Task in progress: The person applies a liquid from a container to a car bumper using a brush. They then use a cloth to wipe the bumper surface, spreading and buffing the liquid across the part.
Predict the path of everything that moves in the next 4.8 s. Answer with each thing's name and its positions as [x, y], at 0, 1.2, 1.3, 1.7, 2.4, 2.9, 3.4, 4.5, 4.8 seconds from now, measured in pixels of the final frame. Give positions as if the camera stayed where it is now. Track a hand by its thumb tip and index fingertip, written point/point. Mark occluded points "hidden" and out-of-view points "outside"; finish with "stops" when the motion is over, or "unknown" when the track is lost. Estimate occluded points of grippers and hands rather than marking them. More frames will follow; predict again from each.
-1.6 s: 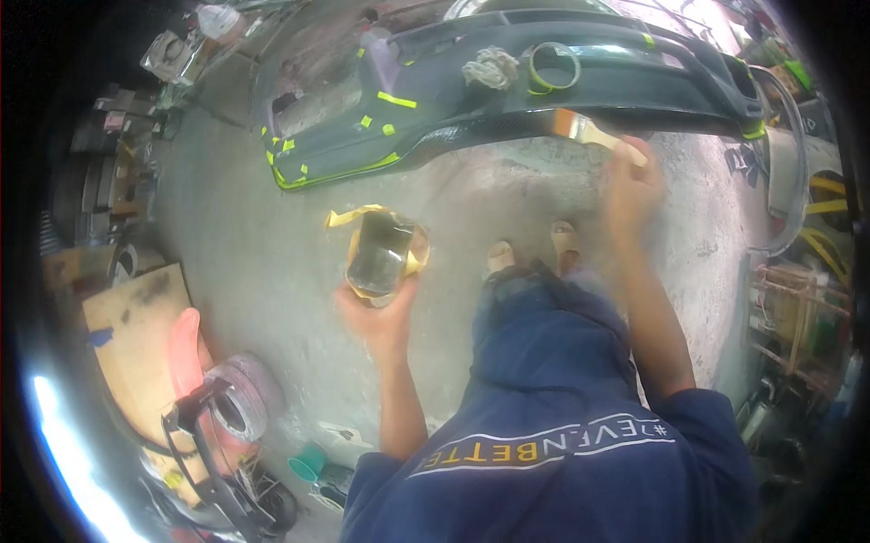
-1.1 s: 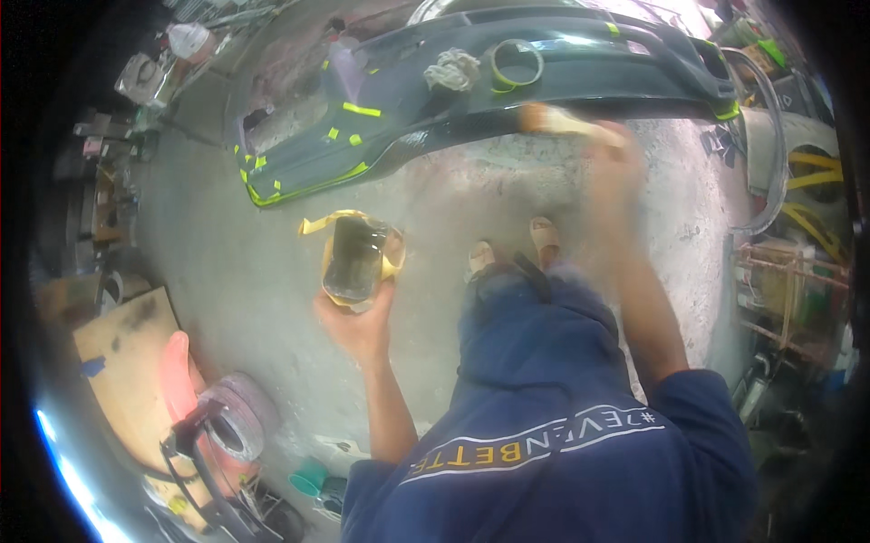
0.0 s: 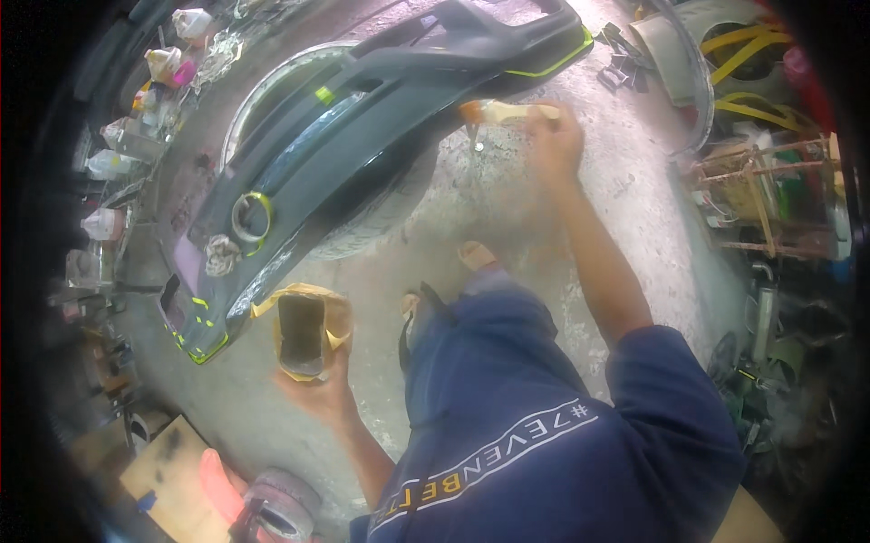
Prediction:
paintbrush with pale handle and orange bristles: [506, 113] [539, 140] [546, 129] [540, 100] [457, 154] [523, 103] [474, 130] [491, 117] [450, 135]
cut plastic container wrapped in yellow tape: [306, 333] [480, 190] [480, 186] [429, 193] [320, 284] [326, 311] [321, 322] [309, 346] [291, 375]
left hand: [334, 347]/[291, 349] [507, 221]/[452, 196] [503, 219]/[447, 195] [465, 218]/[403, 202] [354, 298]/[303, 301] [359, 326]/[308, 328] [352, 337]/[305, 341] [341, 355]/[299, 366] [318, 384]/[285, 394]
right hand: [532, 113]/[534, 103] [562, 139]/[552, 126] [574, 126]/[564, 115] [570, 102]/[565, 98] [481, 174]/[479, 161] [527, 137]/[525, 119] [498, 132]/[496, 125] [522, 121]/[521, 111] [455, 157]/[447, 142]

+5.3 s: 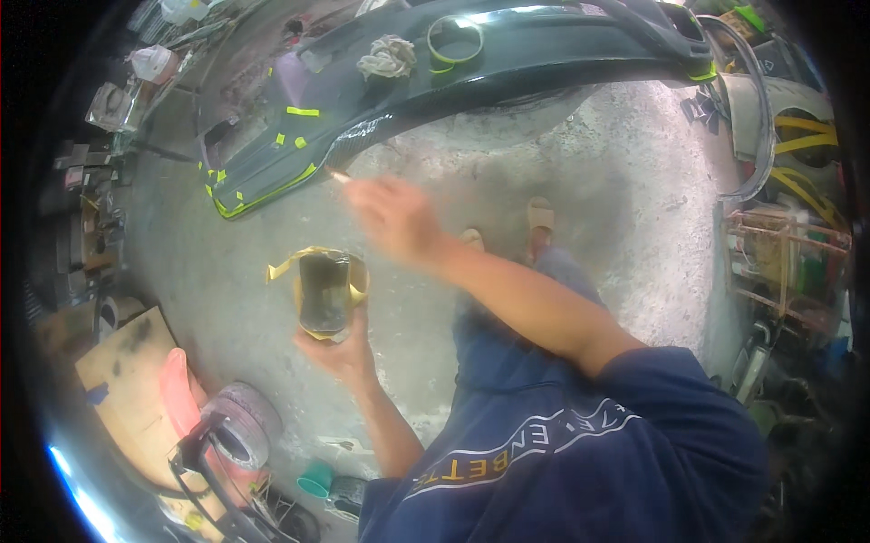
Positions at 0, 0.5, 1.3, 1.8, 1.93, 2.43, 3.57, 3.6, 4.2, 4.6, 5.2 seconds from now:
paintbrush with pale handle and orange bristles: [347, 182] [480, 123] [389, 176] [514, 135] [529, 191] [554, 214] [410, 168] [407, 165] [381, 180] [470, 113] [457, 105]
cut plastic container wrapped in yellow tape: [326, 292] [329, 300] [341, 298] [391, 272] [422, 251] [519, 220] [366, 204] [363, 203] [399, 244] [410, 279] [457, 255]
left hand: [355, 304]/[313, 313] [357, 311]/[315, 317] [370, 310]/[322, 312] [416, 284]/[369, 287] [445, 270]/[398, 262] [519, 250]/[495, 226] [397, 214]/[354, 222] [392, 215]/[350, 224] [420, 253]/[389, 260] [427, 288]/[401, 293] [475, 259]/[451, 266]
right hand: [368, 203]/[356, 187] [503, 134]/[508, 121] [413, 183]/[410, 174] [543, 167]/[548, 158] [565, 200]/[569, 189] [579, 203]/[570, 194] [434, 170]/[428, 158] [428, 167]/[422, 154] [428, 187]/[412, 190] [517, 145]/[509, 140] [505, 121]/[500, 120]

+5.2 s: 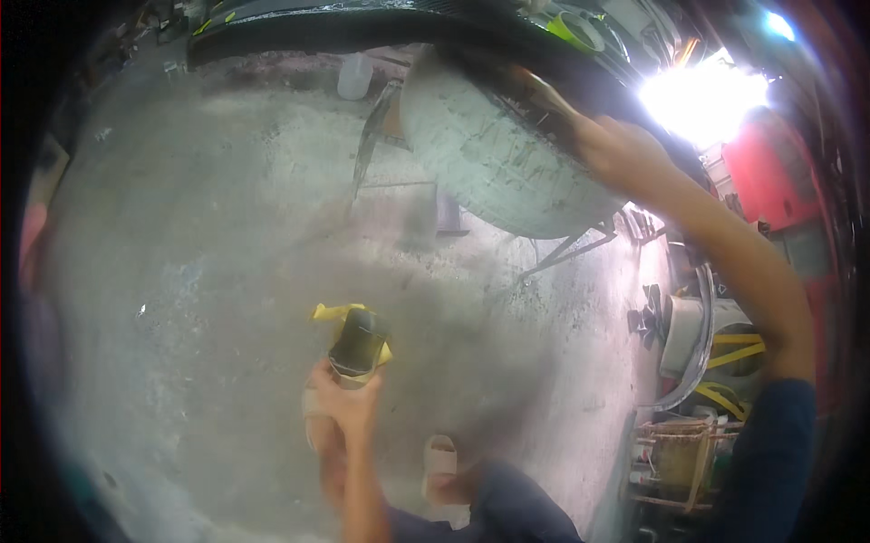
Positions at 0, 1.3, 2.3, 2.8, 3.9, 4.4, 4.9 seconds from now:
paintbrush with pale handle and orange bristles: [549, 95] [412, 20] [327, 33] [487, 53] [560, 308] [662, 192] [675, 183]
cut plastic container wrapped in yellow tape: [357, 343] [319, 324] [275, 339] [296, 328] [531, 313] [596, 190] [503, 141]
left hand: [381, 363]/[338, 355] [345, 352]/[291, 335] [306, 363]/[251, 354] [324, 356]/[273, 340] [526, 341]/[514, 305] [602, 216]/[576, 173] [518, 173]/[462, 133]
right hand: [587, 151]/[586, 144] [427, 30]/[444, 27] [299, 64]/[304, 63] [494, 62]/[510, 74] [564, 311]/[569, 297] [679, 210]/[677, 192] [673, 205]/[677, 194]

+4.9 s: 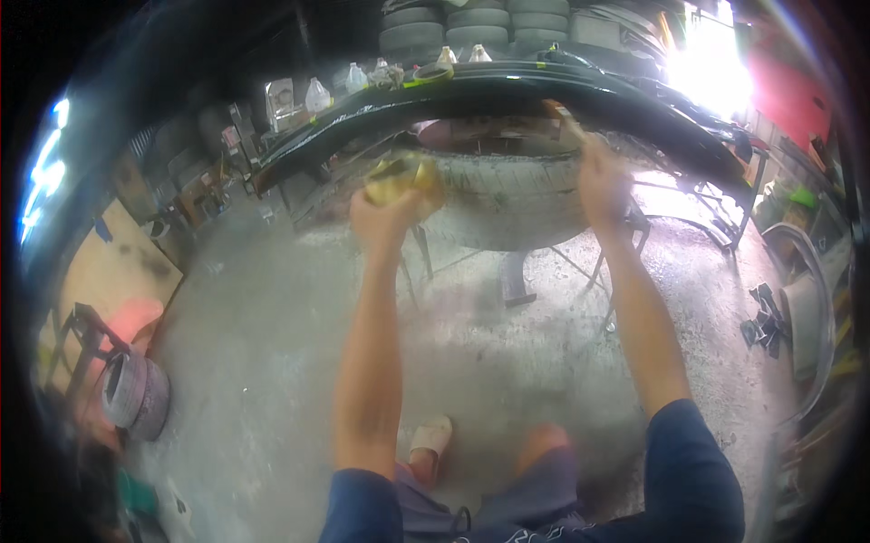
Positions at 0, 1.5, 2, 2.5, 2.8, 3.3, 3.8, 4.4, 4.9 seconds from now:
paintbrush with pale handle and orange bristles: [571, 125] [670, 170] [409, 144] [455, 129] [553, 143] [345, 154] [597, 137] [404, 135] [332, 147]
cut plastic container wrapped in yellow tape: [401, 183] [365, 313] [355, 321] [362, 319] [357, 323] [356, 326] [361, 322] [365, 325] [370, 321]
left hand: [414, 196]/[381, 191] [371, 329]/[346, 320] [370, 337]/[342, 329] [374, 336]/[346, 329] [373, 337]/[344, 330] [368, 340]/[341, 333] [373, 336]/[346, 328] stops
right hand: [587, 144]/[585, 132] [655, 176]/[656, 168] [399, 160]/[402, 158] [469, 145]/[467, 138] [540, 157]/[545, 152] [352, 174]/[355, 166] [600, 155]/[603, 152] [396, 154]/[402, 145] [337, 159]/[339, 153]

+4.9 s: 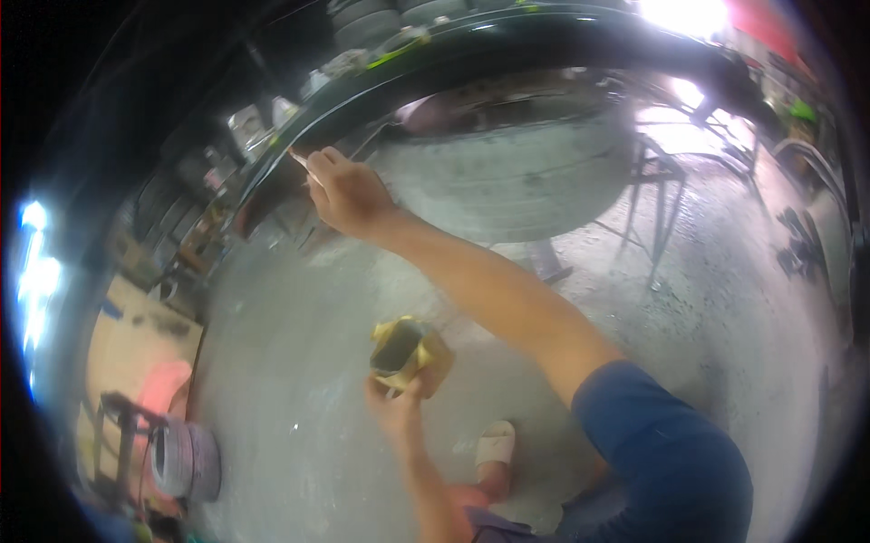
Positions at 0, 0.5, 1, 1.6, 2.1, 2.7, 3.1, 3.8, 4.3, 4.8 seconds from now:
paintbrush with pale handle and orange bristles: [306, 163] [631, 81] [614, 89] [645, 225] [616, 54] [677, 95] [446, 111] [676, 99] [387, 122] [729, 108]
cut plastic container wrapped in yellow tape: [406, 353] [409, 355] [434, 338] [620, 258] [540, 101] [464, 259] [452, 322] [478, 292] [465, 305] [489, 290]
left hand: [420, 375]/[387, 364] [420, 372]/[387, 361] [451, 362]/[415, 344] [631, 290]/[594, 248] [558, 117]/[513, 106] [481, 278]/[444, 269] [470, 337]/[434, 332] [497, 313]/[458, 304] [486, 322]/[447, 314] [501, 312]/[465, 300]
right hand: [316, 175]/[317, 168] [650, 96]/[646, 94] [616, 118]/[616, 107] [660, 226]/[651, 223] [640, 62]/[632, 61] [670, 113]/[669, 101] [458, 138]/[460, 121] [672, 109]/[671, 97] [391, 152]/[392, 136] [730, 119]/[727, 113]

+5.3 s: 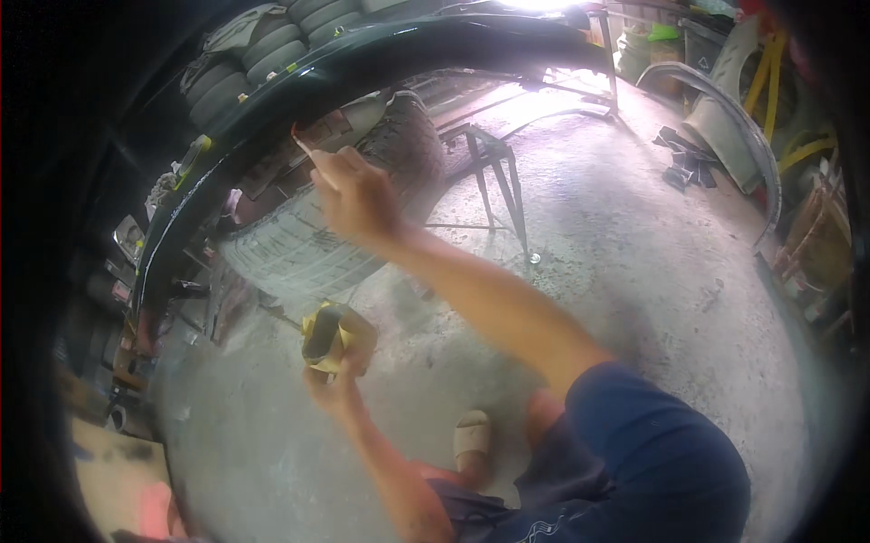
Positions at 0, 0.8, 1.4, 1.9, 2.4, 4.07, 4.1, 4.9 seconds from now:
paintbrush with pale handle and orange bristles: [313, 153] [307, 154] [157, 315] [362, 111] [527, 176] [470, 79] [452, 85] [601, 62]
cut plastic container wrapped in yellow tape: [333, 338] [314, 356] [286, 390] [322, 353] [485, 236] [428, 227] [423, 243] [455, 275]
left hand: [347, 354]/[318, 350] [334, 372]/[306, 375] [307, 397]/[285, 407] [343, 380]/[304, 373] [497, 272]/[453, 242] [445, 245]/[413, 230] [436, 263]/[404, 246] [473, 303]/[439, 281]
right hand: [327, 167]/[320, 141] [290, 166]/[301, 154] [163, 312]/[161, 307] [372, 129]/[369, 119] [545, 155]/[530, 150] [471, 91]/[477, 69] [447, 96]/[453, 73] [610, 69]/[610, 65]

